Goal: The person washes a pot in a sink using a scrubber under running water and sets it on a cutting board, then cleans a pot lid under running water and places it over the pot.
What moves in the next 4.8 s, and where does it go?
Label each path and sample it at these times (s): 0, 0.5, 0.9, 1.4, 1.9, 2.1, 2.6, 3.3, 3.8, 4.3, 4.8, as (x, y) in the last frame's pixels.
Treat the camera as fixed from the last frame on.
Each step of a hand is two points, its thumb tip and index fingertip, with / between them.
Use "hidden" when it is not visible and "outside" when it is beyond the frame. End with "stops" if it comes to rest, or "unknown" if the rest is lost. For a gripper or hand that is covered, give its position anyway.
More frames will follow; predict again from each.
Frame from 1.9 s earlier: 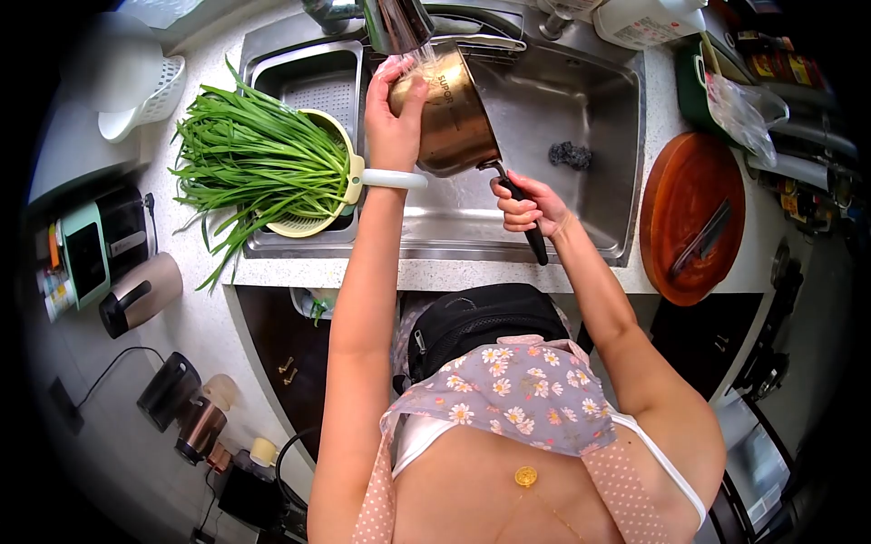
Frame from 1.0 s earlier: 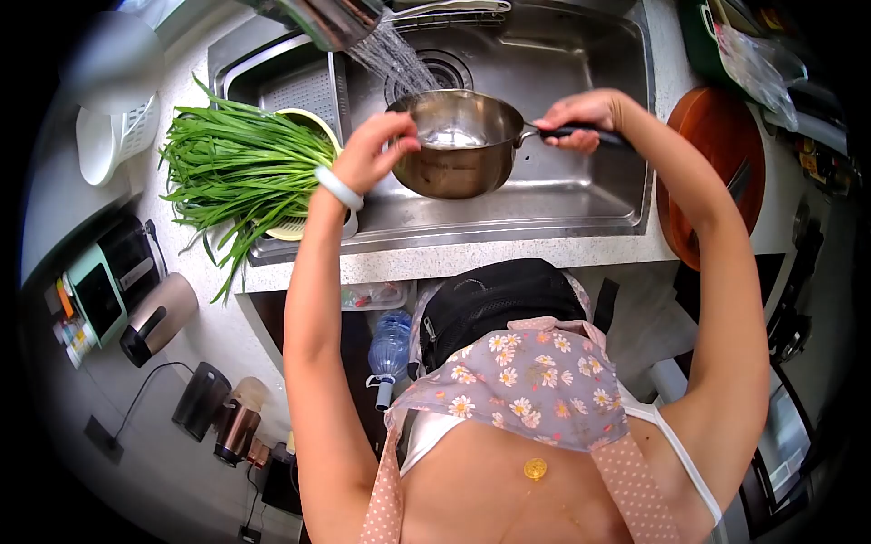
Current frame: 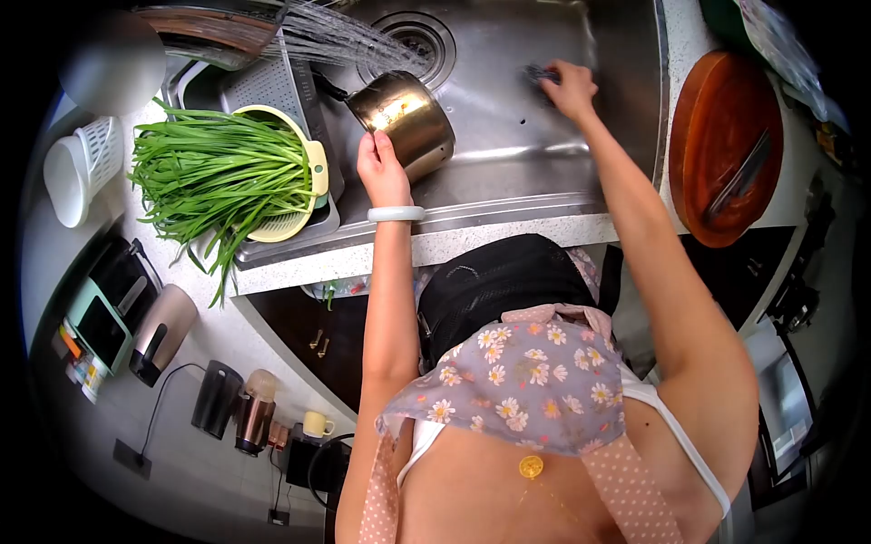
steel saucepan with black handle: (406, 125) (389, 109) (388, 112) (386, 111) (384, 112) (383, 115) (384, 113) (380, 119) (375, 117) (373, 124) (384, 141)
steel wool scrubber: (542, 76) (401, 103) (387, 79) (394, 108) (400, 103) (376, 85) (393, 107) (383, 90) (369, 117) (360, 129) (324, 118)
left hand: (379, 130)/(390, 131) (380, 106)/(401, 103) (380, 102)/(403, 105) (380, 102)/(401, 102) (379, 104)/(398, 110) (377, 106)/(396, 112) (377, 104)/(396, 111) (371, 108)/(391, 113) (366, 109)/(388, 117) (362, 124)/(386, 126) (355, 132)/(382, 137)
right hand: (540, 83)/(544, 70) (412, 101)/(405, 89) (409, 85)/(401, 79) (409, 105)/(413, 100) (408, 101)/(416, 99) (403, 93)/(409, 91) (402, 100)/(414, 98) (399, 99)/(405, 97) (381, 108)/(392, 106) (368, 120)/(381, 115) (343, 112)/(352, 105)

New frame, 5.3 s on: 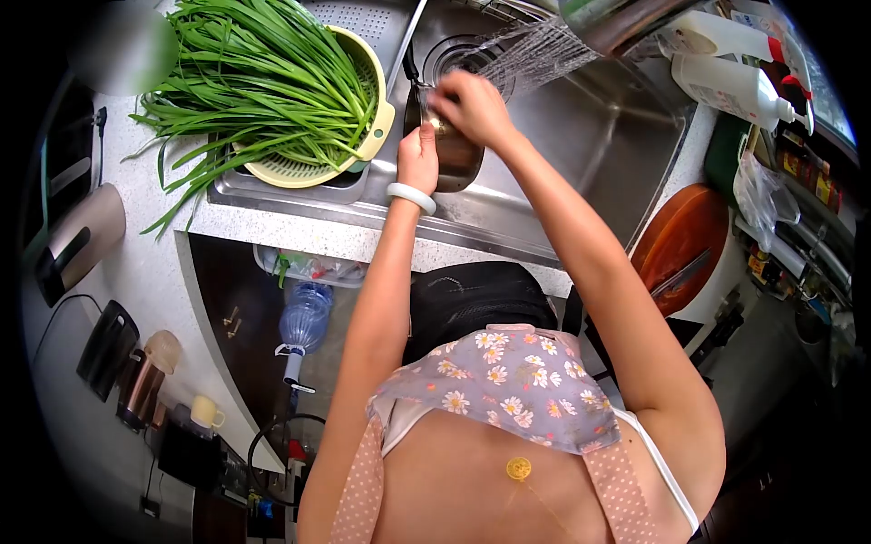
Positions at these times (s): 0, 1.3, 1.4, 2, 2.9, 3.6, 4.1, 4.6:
steel saucepan with black handle: (446, 140) (455, 140) (455, 145) (462, 147) (497, 147) (485, 139) (478, 145) (479, 148)
steel wool scrubber: (430, 99) (485, 142) (489, 110) (548, 178) (598, 210) (557, 123) (541, 131) (548, 126)
left hand: (429, 120)/(439, 134) (434, 117)/(443, 131) (432, 122)/(441, 134) (430, 120)/(444, 137) (431, 114)/(456, 111) (474, 127)/(463, 117) (467, 136)/(458, 131) (468, 135)/(460, 133)
right hand: (433, 98)/(441, 95) (476, 134)/(486, 136) (477, 109)/(487, 112) (549, 169)/(551, 170) (571, 154)/(567, 141) (531, 110)/(530, 100) (519, 128)/(522, 125) (520, 140)/(525, 137)

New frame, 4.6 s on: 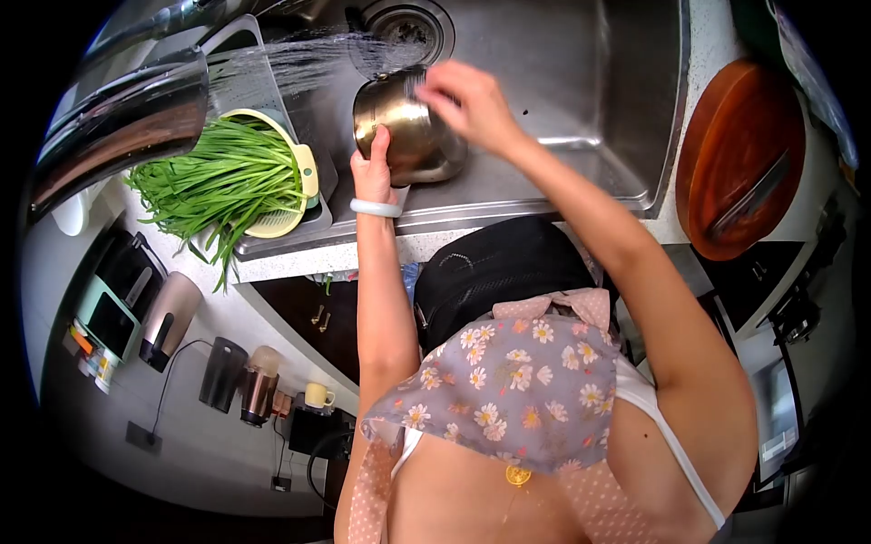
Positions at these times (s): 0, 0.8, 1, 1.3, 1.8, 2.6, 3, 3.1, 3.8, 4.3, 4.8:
steel saucepan with black handle: (410, 126) (415, 125) (417, 126) (417, 127) (418, 127) (423, 125) (409, 127) (398, 127) (393, 140) (392, 143) (382, 143)
steel wool scrubber: (419, 88) (450, 140) (454, 125) (447, 113) (437, 140) (473, 84) (483, 89) (430, 135) (389, 106) (396, 102) (388, 125)
left hand: (382, 127)/(386, 121) (398, 120)/(404, 116) (399, 121)/(404, 118) (398, 121)/(402, 118) (399, 121)/(400, 115) (375, 97)/(391, 100) (351, 135)/(365, 123) (357, 142)/(364, 127) (387, 155)/(391, 148) stops
right hand: (426, 107)/(432, 99) (450, 134)/(459, 129) (452, 132)/(464, 129) (449, 129)/(460, 127) (442, 134)/(453, 130) (454, 63)/(451, 61) (465, 80)/(461, 74) (428, 137)/(423, 125) (391, 135)/(392, 123) (391, 132)/(400, 120) (385, 130)/(397, 119)

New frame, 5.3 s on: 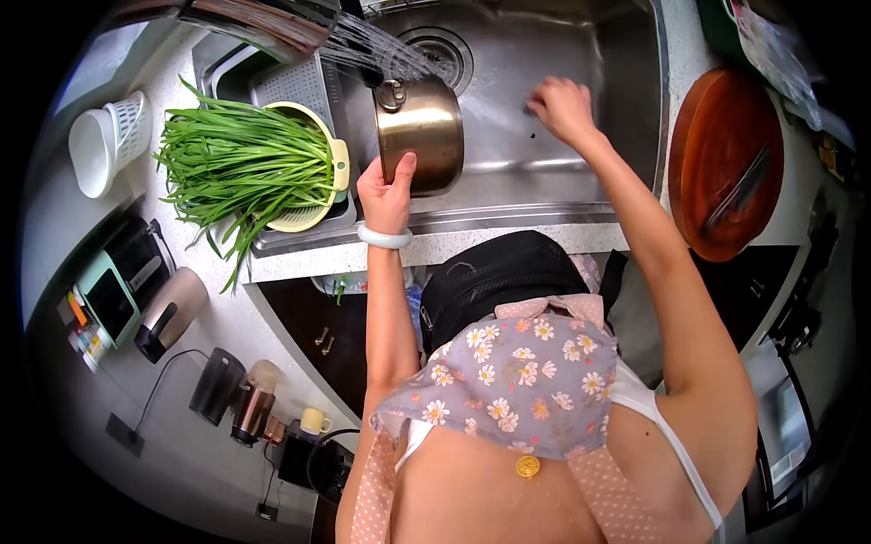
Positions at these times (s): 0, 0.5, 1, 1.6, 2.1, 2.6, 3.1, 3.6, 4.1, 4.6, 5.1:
steel saucepan with black handle: (419, 133) (419, 107) (411, 76) (433, 93) (683, 108) (761, 152) (760, 133) stops
steel wool scrubber: (536, 106) (582, 138) stops
glass pot lid with black handle: hidden hidden hidden hidden hidden hidden (833, 297) (833, 252) (818, 223) (832, 281) (573, 361)
left hand: (411, 153)/(414, 150) (474, 155)/(450, 163) (409, 160)/(402, 145) (428, 74)/(449, 63) (466, 135)/(454, 120) (505, 161)/(505, 153) (552, 98)/(538, 92) (583, 198)/(572, 195) (617, 318)/(600, 317) (605, 326)/(603, 300) (451, 266)/(464, 227)
right hand: (523, 95)/(531, 90) outside/(530, 61) (537, 192)/(537, 190) (613, 241)/(611, 225) (647, 294)/(657, 280) (737, 255)/(730, 252) (775, 257)/(770, 245) (818, 252)/(823, 254) (820, 230)/(825, 231) (833, 287)/(842, 276) (577, 219)/(600, 180)

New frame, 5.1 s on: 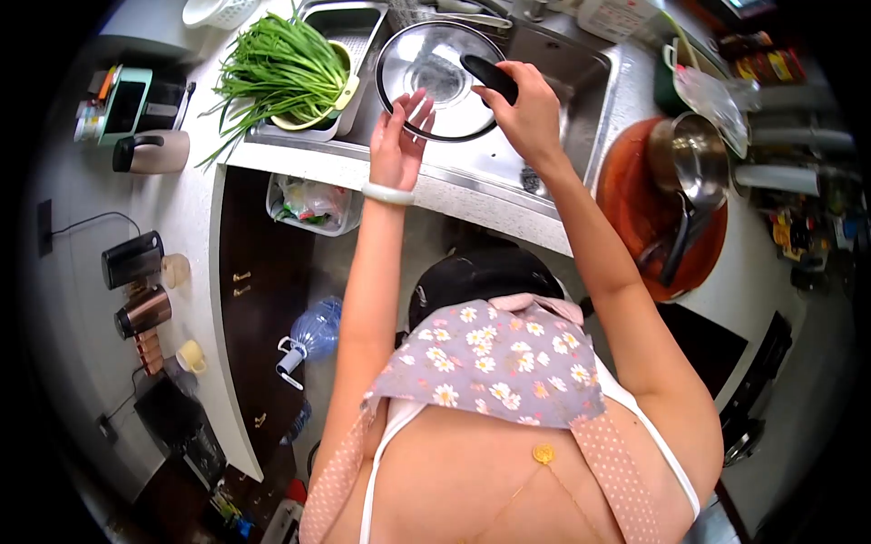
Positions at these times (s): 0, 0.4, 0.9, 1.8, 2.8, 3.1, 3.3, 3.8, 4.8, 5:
steel wool scrubber: (532, 180) (530, 172) (528, 164) (410, 10) (395, 10) (430, 20) (438, 37) (474, 47) (397, 31) (428, 36)
glass pot lid with black handle: (442, 82) (394, 12) outside outside outside outside outside outside (405, 10) (393, 4)
left hand: (389, 110)/(409, 98) (376, 65)/(370, 64) (370, 36)/(383, 49) (375, 25)/(385, 35) (379, 31)/(390, 39) (427, 52)/(411, 47) (438, 65)/(423, 41) (380, 40)/(376, 33) (380, 45)/(379, 48) (374, 39)/(373, 44)
right hand: (482, 91)/(503, 74) (456, 53)/(464, 41) (522, 168)/(536, 158) (410, 29)/(411, 21) (411, 29)/(401, 19) (427, 16)/(427, 24) (443, 34)/(451, 37) (482, 34)/(479, 41) (410, 58)/(393, 47) (432, 57)/(421, 50)

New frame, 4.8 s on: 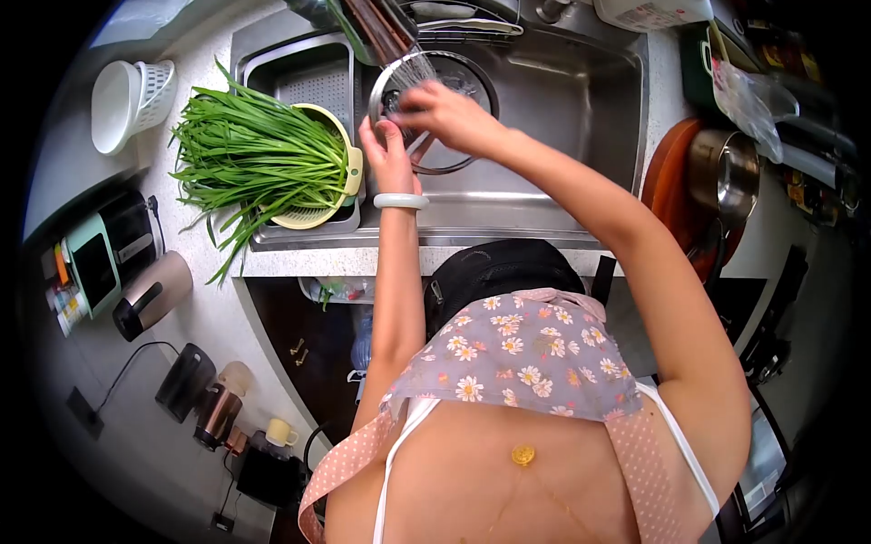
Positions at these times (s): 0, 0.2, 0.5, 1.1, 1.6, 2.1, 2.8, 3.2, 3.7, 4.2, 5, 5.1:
steel wool scrubber: (406, 106) (443, 95) (410, 85) (442, 112) (416, 140) (464, 99) (455, 127) (476, 122) (480, 127) (461, 98) (434, 112) (447, 101)
glass pot lid with black handle: (435, 113) (415, 107) (436, 115) (427, 116) (446, 113) (440, 120) (414, 112) (454, 119) (432, 117) (421, 116) (457, 138) (458, 139)
left hand: (381, 122)/(374, 114) (371, 118)/(364, 112) (379, 124)/(378, 118) (382, 121)/(375, 114) (385, 122)/(385, 114) (389, 121)/(385, 114) (420, 122)/(396, 109) (458, 149)/(423, 122) (346, 137)/(364, 124) (339, 128)/(379, 133) (501, 140)/(486, 171) (502, 143)/(485, 173)
right hand: (426, 127)/(399, 117) (448, 112)/(430, 104) (432, 104)/(411, 95) (447, 118)/(432, 111) (444, 138)/(425, 132) (477, 119)/(472, 120) (460, 120)/(449, 115) (454, 101)/(446, 94) (461, 121)/(437, 111) (468, 105)/(454, 82) (458, 113)/(437, 109) (459, 99)/(438, 94)

